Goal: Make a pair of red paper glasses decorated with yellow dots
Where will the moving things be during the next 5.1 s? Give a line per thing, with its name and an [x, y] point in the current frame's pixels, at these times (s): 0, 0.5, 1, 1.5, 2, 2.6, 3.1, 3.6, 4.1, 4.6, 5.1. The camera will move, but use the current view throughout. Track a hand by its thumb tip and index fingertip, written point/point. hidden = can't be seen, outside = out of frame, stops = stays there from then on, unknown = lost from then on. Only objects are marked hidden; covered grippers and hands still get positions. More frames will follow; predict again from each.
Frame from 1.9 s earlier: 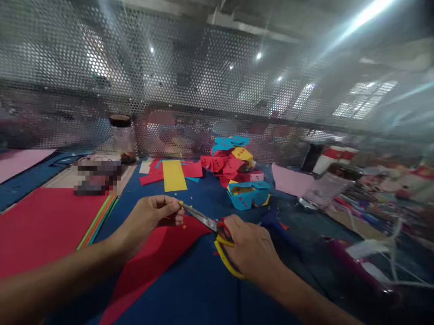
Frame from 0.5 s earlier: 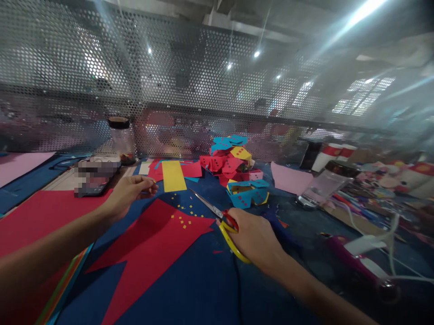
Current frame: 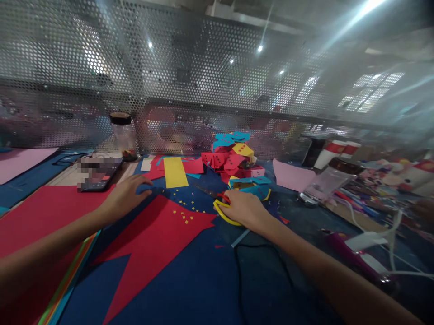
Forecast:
red paper triangle: [159, 240] [159, 240] [159, 240] [159, 240] [168, 233] [168, 227] [171, 237] [191, 203] [208, 174] [212, 180] [210, 179]
red paper triangle: [122, 245] hidden hidden hidden hidden hidden [138, 231] [170, 225] [165, 221] stops
left hand: [153, 190]/[153, 187] [157, 269]/[170, 236] [158, 259]/[170, 239] [162, 258]/[170, 236] [164, 273]/[173, 235] [163, 252]/[171, 236] [140, 230]/[151, 204] [157, 231]/[162, 214] [152, 233]/[153, 206] [151, 227]/[155, 208] [152, 235]/[157, 216]
right hand: [218, 203]/[228, 203] [214, 199]/[222, 198] [211, 201]/[213, 198] [195, 239]/[182, 235] [183, 250]/[179, 239] [178, 259]/[177, 240] [204, 209]/[197, 209] unknown

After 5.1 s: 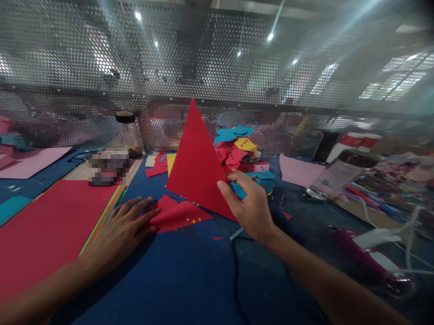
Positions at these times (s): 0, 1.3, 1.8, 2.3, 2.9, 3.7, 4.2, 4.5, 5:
red paper triangle: [197, 168] [197, 159] [174, 195] [175, 216] [174, 204] [178, 231] stops
red paper triangle: [168, 215] hidden [72, 213] stops
right hand: [221, 181]/[223, 187] [225, 181]/[227, 186] [206, 207]/[205, 209] [191, 213]/[189, 217] [189, 214]/[186, 218] [196, 253]/[195, 254] stops

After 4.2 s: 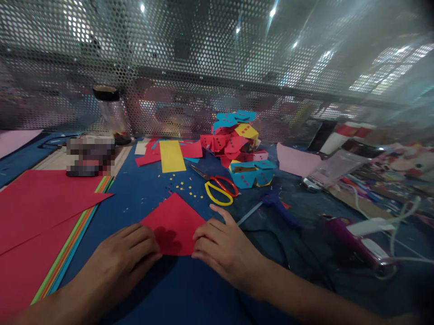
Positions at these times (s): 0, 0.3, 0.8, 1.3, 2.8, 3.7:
red paper triangle: [175, 227] [175, 226] [175, 225] [169, 223] stops
left hand: [159, 249]/[159, 255] [158, 249]/[159, 255] [161, 247]/[158, 257] [160, 244]/[156, 252] [154, 253]/[175, 249] [154, 253]/[178, 249]
right hand: [192, 252]/[195, 247] [191, 251]/[193, 248] [191, 249]/[195, 249] [192, 243]/[195, 244] stops

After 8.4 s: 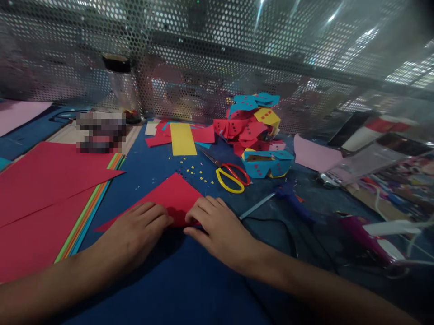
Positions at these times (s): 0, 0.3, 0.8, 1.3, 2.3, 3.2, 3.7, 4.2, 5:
left hand: [163, 224]/[171, 230] [160, 224]/[160, 232] [141, 226]/[140, 230] [123, 222]/[120, 229] [121, 225]/[122, 226] [142, 221]/[139, 224] [140, 226]/[149, 228] [130, 243]/[153, 231] [162, 262]/[165, 231]
right hand: [184, 229]/[189, 225] [184, 225]/[190, 224] [185, 225]/[191, 226] [186, 224]/[191, 225] [185, 221]/[192, 224] stops

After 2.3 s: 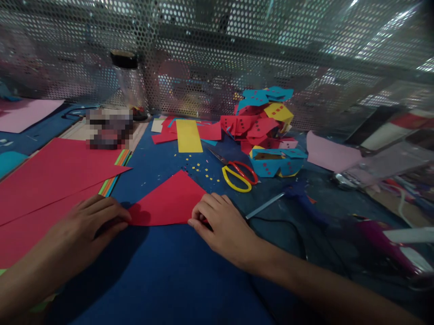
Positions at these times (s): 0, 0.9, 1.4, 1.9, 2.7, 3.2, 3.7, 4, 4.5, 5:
left hand: [128, 219]/[129, 220] [148, 217]/[145, 219] [146, 221]/[154, 224] [136, 237]/[158, 227] [167, 258]/[170, 228] [167, 247]/[179, 226] [167, 245]/[181, 225] [165, 247]/[179, 227] [168, 246]/[181, 226] [169, 249]/[179, 227]
right hand: [191, 219]/[197, 222] [191, 219]/[197, 222] [192, 218]/[197, 222] [192, 219]/[197, 221] [193, 218]/[198, 221] [200, 219]/[202, 222] [211, 219]/[214, 222] [215, 219]/[220, 222] [226, 220]/[227, 221] [234, 222]/[229, 221]

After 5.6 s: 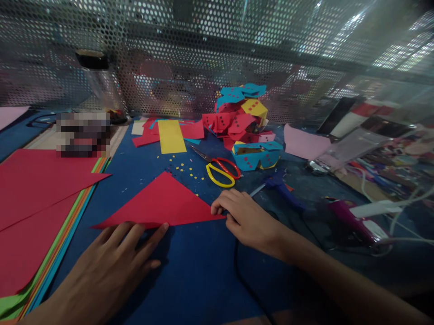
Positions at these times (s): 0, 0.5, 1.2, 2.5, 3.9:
left hand: [155, 253]/[167, 228] [155, 251]/[168, 228] [150, 268]/[151, 231] [122, 278]/[123, 234] [97, 252]/[115, 239]
right hand: [234, 217]/[215, 216] [179, 226]/[178, 226] [183, 221]/[181, 225] stops

